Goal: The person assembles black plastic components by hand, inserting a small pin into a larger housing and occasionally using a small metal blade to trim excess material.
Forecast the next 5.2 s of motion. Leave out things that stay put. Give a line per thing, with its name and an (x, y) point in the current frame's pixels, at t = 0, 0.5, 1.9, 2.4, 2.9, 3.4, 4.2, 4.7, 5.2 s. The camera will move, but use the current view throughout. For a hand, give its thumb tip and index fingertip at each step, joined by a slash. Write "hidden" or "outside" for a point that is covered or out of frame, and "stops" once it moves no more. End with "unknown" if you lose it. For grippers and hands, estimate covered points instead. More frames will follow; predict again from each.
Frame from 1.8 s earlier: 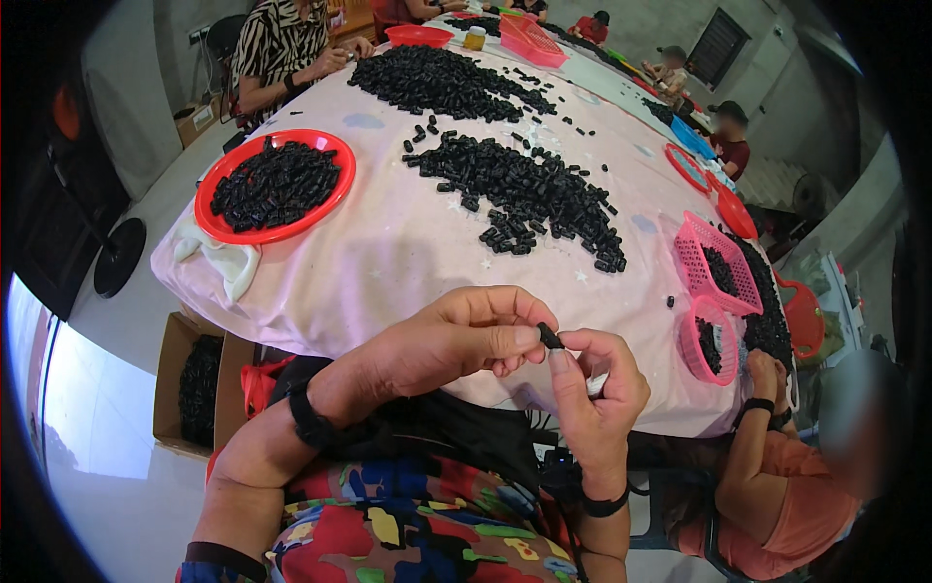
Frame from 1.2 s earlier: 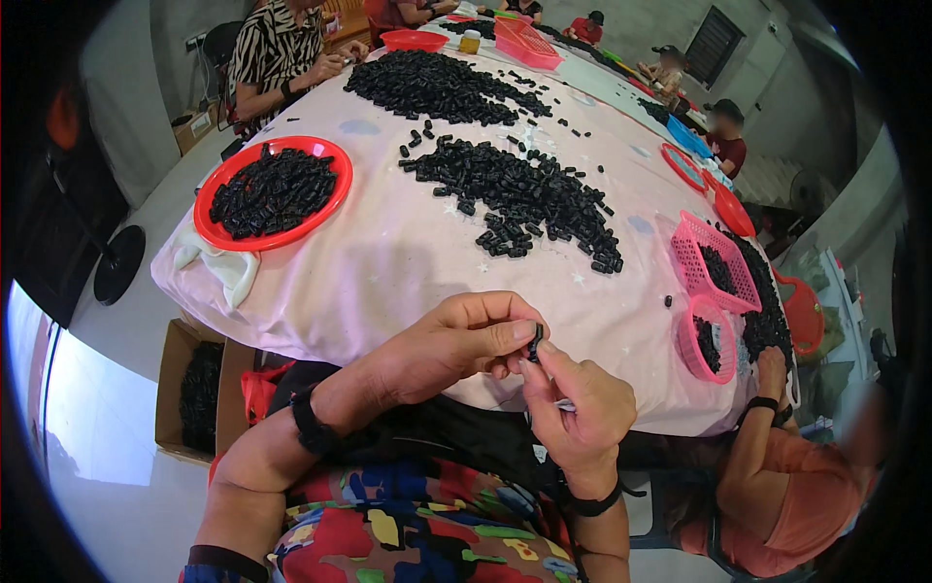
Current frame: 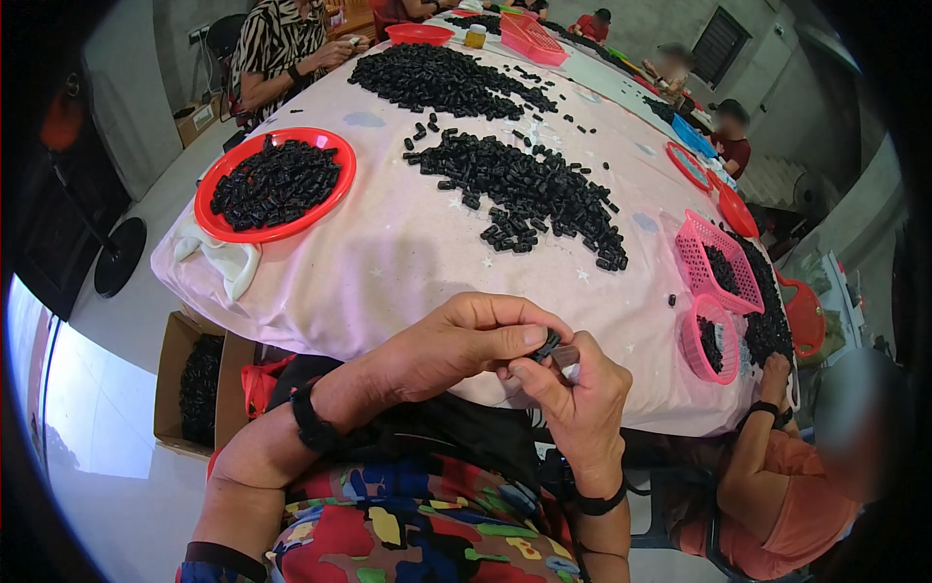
small metal blade with white handle: (566, 360) (565, 362) (556, 367) (556, 367) (582, 382) (591, 382) (610, 384) (605, 393) (595, 401)
right hand: (510, 367)/(553, 363) (511, 368)/(549, 361) (503, 370)/(551, 373) (504, 370)/(553, 372) (534, 363)/(559, 357) (551, 355)/(557, 332) (569, 352)/(573, 336) (556, 368)/(571, 353) (541, 374)/(566, 357)

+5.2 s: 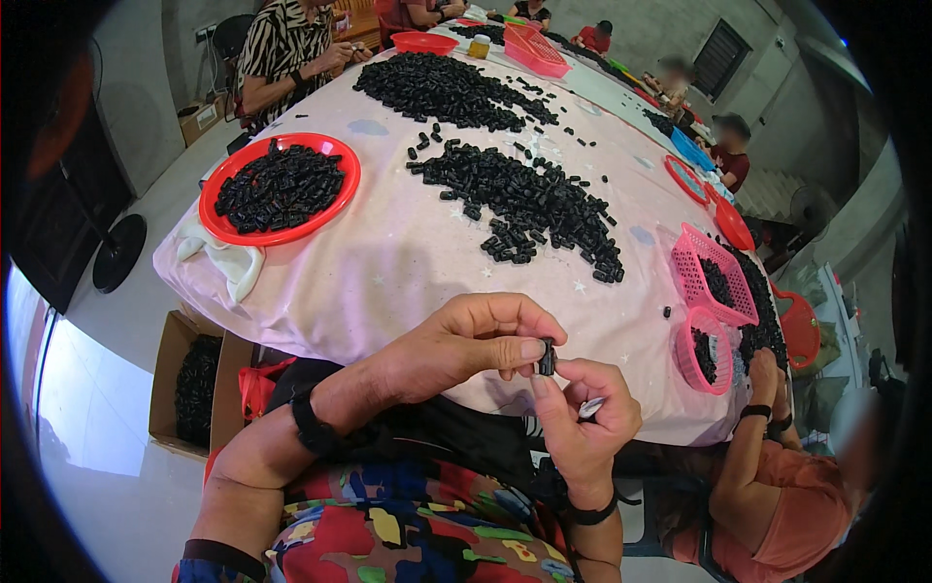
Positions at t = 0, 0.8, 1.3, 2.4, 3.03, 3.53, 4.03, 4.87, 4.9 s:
small metal blade with white handle: (590, 408) (560, 423) (576, 408) (562, 376) (560, 379) (561, 375) (579, 399) (581, 406) (579, 407)
right hand: (538, 382)/(562, 366) (538, 375)/(549, 359) (517, 382)/(558, 390) (504, 382)/(552, 375) (504, 381)/(550, 376) (505, 379)/(552, 378) (543, 377)/(555, 345) (534, 374)/(555, 349) (535, 374)/(555, 350)

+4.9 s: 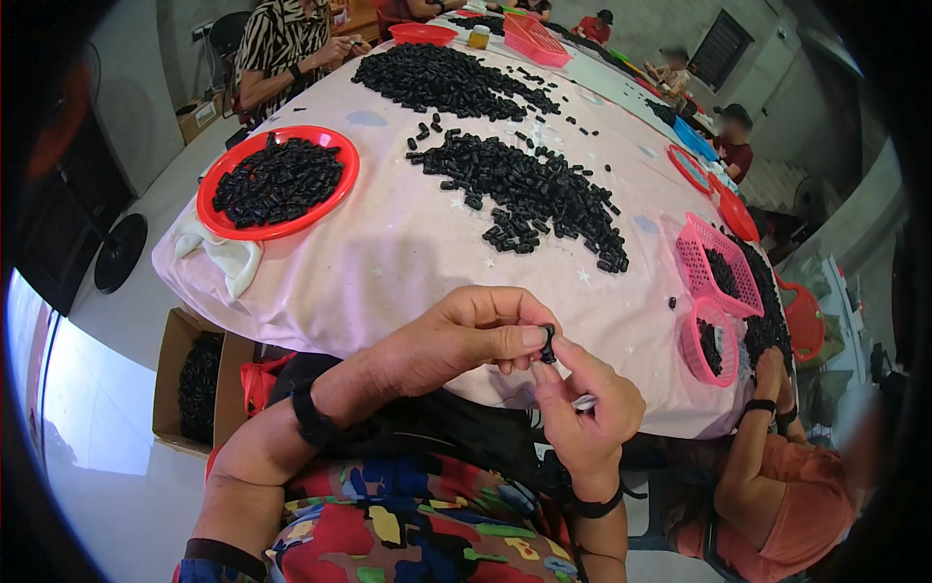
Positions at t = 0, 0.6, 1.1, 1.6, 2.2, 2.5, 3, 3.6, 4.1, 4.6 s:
small black plastic housing: (548, 344) (544, 348) (546, 352) (545, 353) (546, 354) (546, 354) (543, 352) (544, 352) (371, 159) hidden
small metal blade with white handle: (584, 401) (577, 381) (570, 365) (567, 366) (567, 368) (568, 367) (595, 387) (595, 375) (640, 341) (541, 251)
right hand: (538, 366)/(559, 341) (512, 380)/(558, 369) (507, 375)/(558, 366) (510, 370)/(559, 369) (510, 373)/(554, 372) (512, 372)/(556, 372) (543, 363)/(560, 339) (554, 351)/(549, 344) (605, 314)/(598, 315) (530, 259)/(546, 259)

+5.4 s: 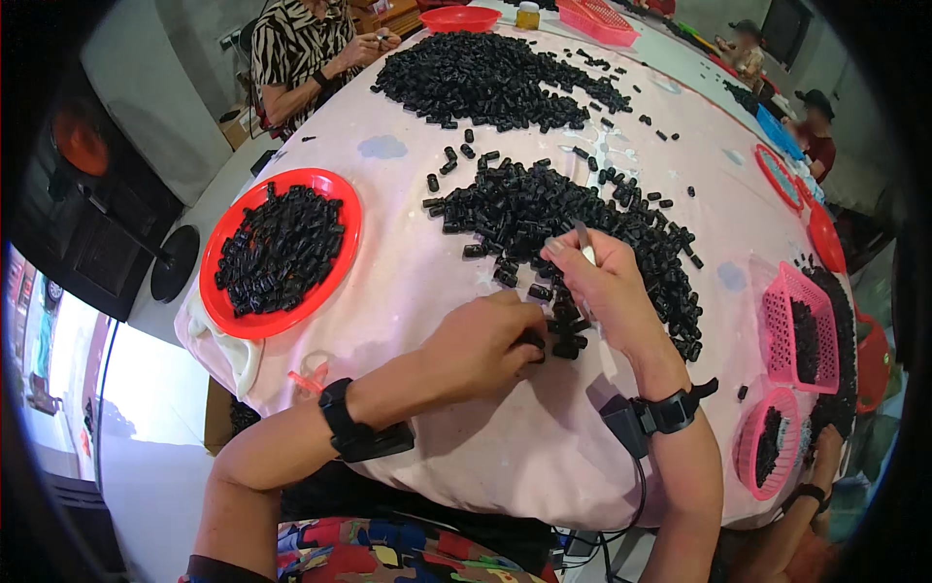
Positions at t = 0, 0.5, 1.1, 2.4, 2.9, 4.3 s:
small metal blade with white handle: (585, 248) (550, 307) (584, 413) (591, 558) (575, 576) outside
small black plastic housing: (533, 343) (481, 348) (506, 387) (529, 518) (506, 531) (506, 564)
small bunch of black plastic parts: (566, 329) (512, 353) stops
left hand: (531, 354)/(544, 331) (487, 353)/(495, 340) (497, 403)/(509, 386) (516, 550)/(556, 500) (476, 554)/(530, 511) (492, 560)/(529, 554)
right hand: (555, 246)/(551, 261) (520, 310)/(527, 314) (563, 411)/(577, 407) (546, 532)/(561, 522) (524, 542)/(535, 519) (515, 571)/(526, 549)

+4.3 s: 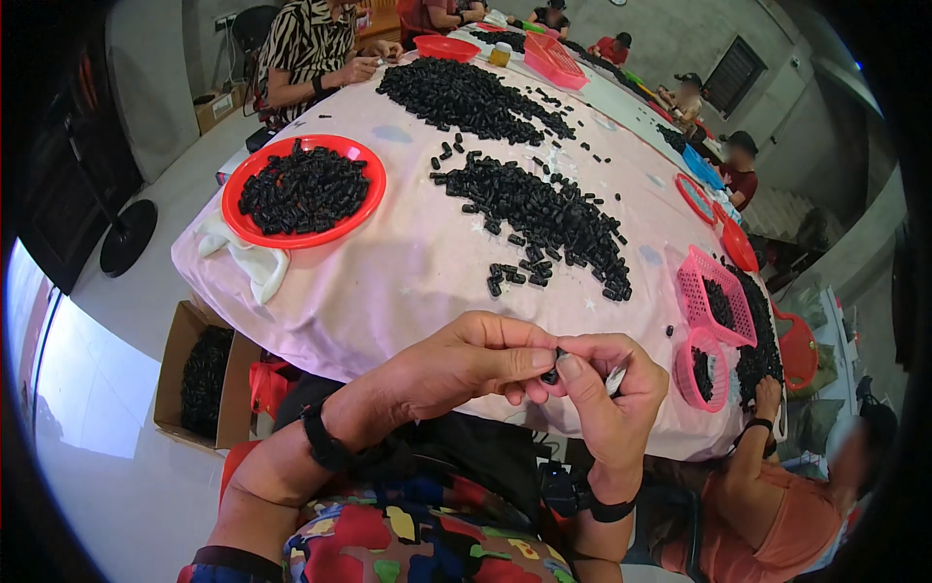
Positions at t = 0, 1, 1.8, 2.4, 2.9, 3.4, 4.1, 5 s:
small metal blade with white handle: (615, 380) (615, 368) (579, 371) (579, 367) (576, 365) stops
left hand: (546, 354)/(564, 364) (547, 342)/(565, 343) (544, 347)/(567, 344) (539, 345)/(564, 345) (543, 344)/(565, 337) (539, 344)/(560, 345) stops
right hand: (564, 362)/(567, 340) (571, 366)/(566, 337) (517, 391)/(566, 369) (512, 383)/(571, 369) (515, 375)/(574, 368) stops

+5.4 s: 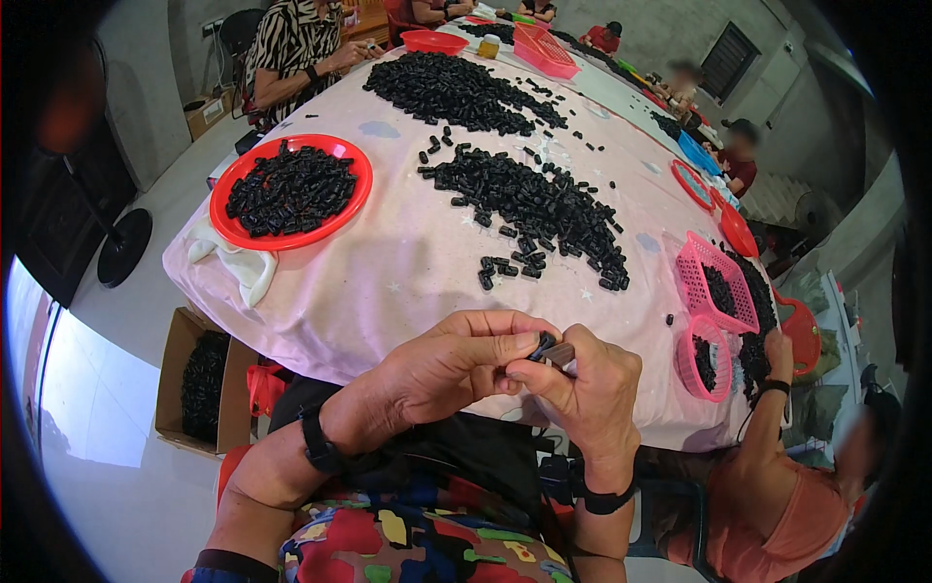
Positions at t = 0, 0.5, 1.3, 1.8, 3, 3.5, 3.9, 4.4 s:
small metal blade with white handle: (562, 357) (566, 355) (592, 377) (590, 376) (571, 355) stops
small black plastic housing: (542, 347) (541, 346) (530, 343) (539, 323) (542, 344) (545, 348) stops
left hand: (524, 338)/(550, 336) (526, 336)/(551, 335) (521, 321)/(540, 324) (518, 319)/(545, 309) (530, 333)/(554, 333) (535, 339)/(560, 337) (531, 343)/(551, 346) (530, 344)/(548, 348)
right hand: (504, 370)/(560, 362) (505, 368)/(567, 362) (547, 359)/(556, 324) (539, 349)/(559, 329) (506, 376)/(561, 358) (505, 378)/(567, 361) stops

